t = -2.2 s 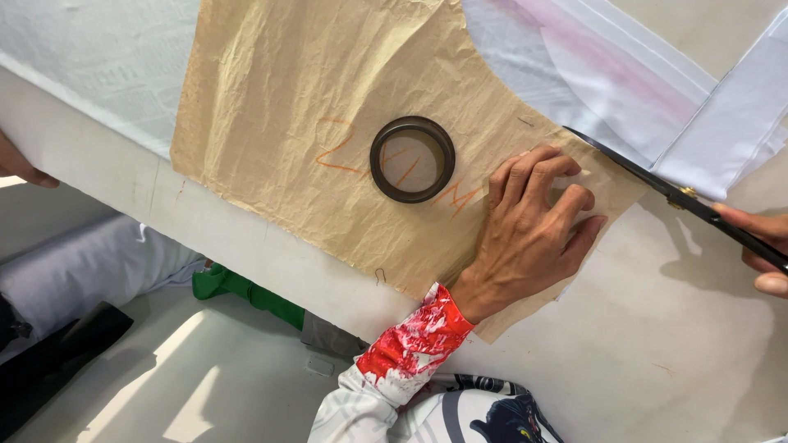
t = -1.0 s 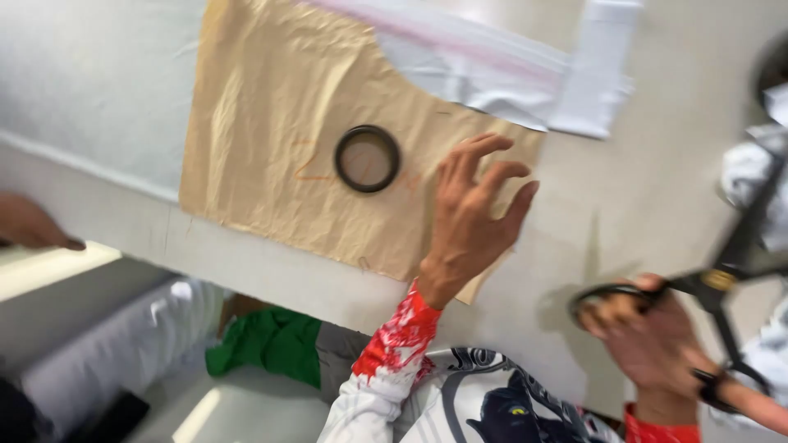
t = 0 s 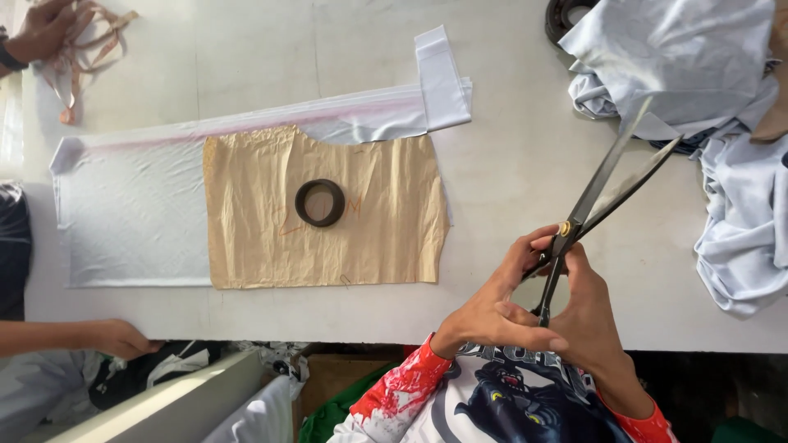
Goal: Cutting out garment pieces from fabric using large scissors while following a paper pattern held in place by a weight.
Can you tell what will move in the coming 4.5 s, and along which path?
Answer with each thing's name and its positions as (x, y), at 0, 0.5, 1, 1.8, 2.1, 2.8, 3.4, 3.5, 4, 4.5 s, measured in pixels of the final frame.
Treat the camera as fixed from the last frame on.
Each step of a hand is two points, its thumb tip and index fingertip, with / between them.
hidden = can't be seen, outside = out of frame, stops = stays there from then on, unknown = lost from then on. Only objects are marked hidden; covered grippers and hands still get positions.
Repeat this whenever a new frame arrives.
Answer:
large black tailor's scissors: (566, 233) (556, 239) (547, 246) (435, 280) (394, 302) (383, 274) (546, 313) (545, 330) (512, 244) (510, 234)
left hand: (560, 341)/(560, 227) (526, 312)/(569, 275) (518, 325)/(544, 307) (417, 384)/(429, 355) (391, 400)/(395, 364) (367, 363)/(391, 318) (315, 415)/(311, 427) (317, 413)/(314, 425) (332, 419)/(333, 428) outside
right hand: (510, 309)/(532, 250) (574, 243)/(573, 245) (570, 247)/(572, 260) (467, 280)/(474, 287) (413, 297)/(423, 305) (390, 350)/(410, 275) (555, 333)/(546, 290) (548, 325)/(537, 290) (489, 289)/(493, 260) (496, 293)/(512, 253)

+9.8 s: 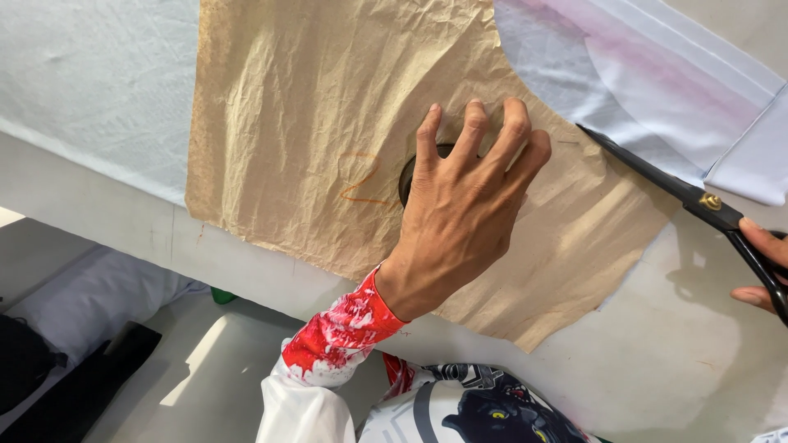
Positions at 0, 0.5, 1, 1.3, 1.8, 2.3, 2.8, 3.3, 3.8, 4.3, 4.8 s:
large black tailor's scissors: hidden hidden (675, 193) (670, 195) (651, 192) (629, 186) (605, 184) (590, 181) (564, 184) (549, 181) (526, 177)
left hand: (510, 176)/(528, 134) (497, 144)/(498, 140) (488, 107)/(491, 79) (491, 106)/(488, 60) (494, 104)/(483, 60) (492, 100)/(477, 57) (491, 93)/(476, 52) (494, 91)/(476, 51) (489, 87)/(476, 49) stops

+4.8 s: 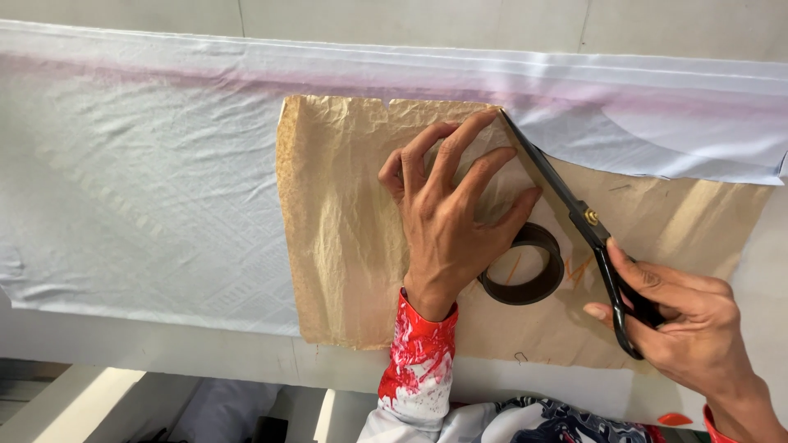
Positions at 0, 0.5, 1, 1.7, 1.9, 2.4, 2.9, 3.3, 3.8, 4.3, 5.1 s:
large black tailor's scissors: (587, 221) (572, 221) (564, 218) (554, 196) (554, 196) (563, 174) (607, 192) (586, 196) (585, 203) stops
left hand: (531, 174)/(513, 159) (511, 166)/(510, 159) (510, 169)/(514, 160) (503, 171)/(511, 163) (502, 174)/(509, 164) (509, 176)/(512, 169) (517, 176)/(516, 164) stops
right hand: (596, 309)/(616, 244) (570, 310)/(597, 243) (562, 312)/(589, 245) (554, 292)/(577, 223) (554, 294)/(577, 224) (567, 274)/(588, 206) (651, 296)/(647, 217) (634, 296)/(627, 222) (628, 302)/(626, 227) (626, 307)/(623, 229) (620, 307)/(620, 230)

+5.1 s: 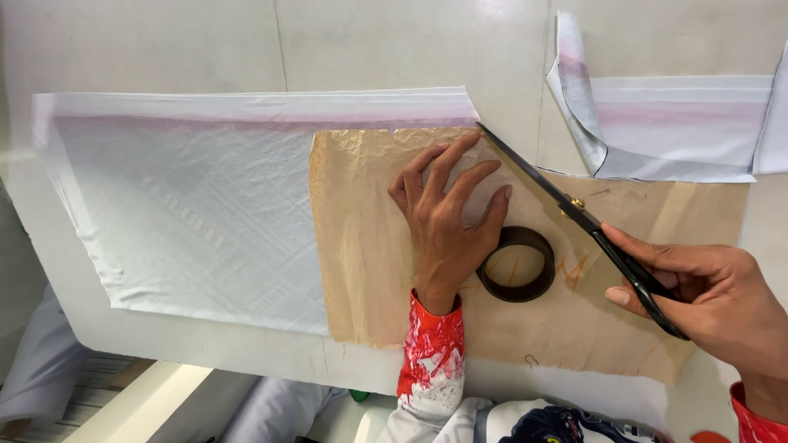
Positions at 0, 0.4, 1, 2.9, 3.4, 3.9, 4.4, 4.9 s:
large black tailor's scissors: (573, 210) (577, 207) (576, 206) hidden hidden (666, 103) (625, 108) (594, 106)
left hand: (502, 182)/(498, 171) (502, 182)/(497, 169) (502, 181)/(498, 169) (496, 183)/(488, 175) (493, 185)/(487, 176) (492, 185)/(489, 177) stops

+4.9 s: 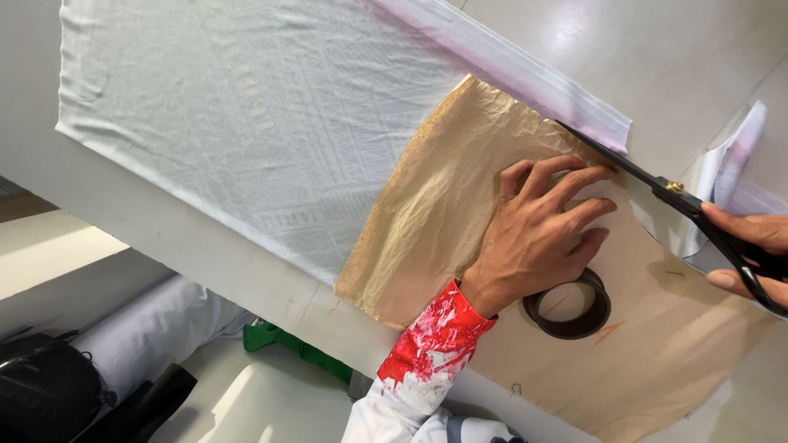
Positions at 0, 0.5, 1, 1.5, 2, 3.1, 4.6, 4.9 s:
large black tailor's scissors: (672, 194) (660, 177) (652, 162) (627, 147) (609, 131) (537, 93) (452, 43) (433, 27)
left hand: (594, 217)/(605, 212) (590, 221)/(602, 211) (594, 222)/(604, 210) (594, 221)/(608, 206) (593, 220)/(602, 208) (576, 217)/(591, 213) (587, 226)/(609, 216) (593, 226)/(611, 216)
right hand: (712, 278)/(703, 203) (705, 263)/(687, 186) (699, 251)/(678, 169) (674, 230)/(657, 155) (653, 213)/(640, 143) (583, 169)/(570, 102) (493, 119)/(485, 51) (475, 105)/(462, 39)

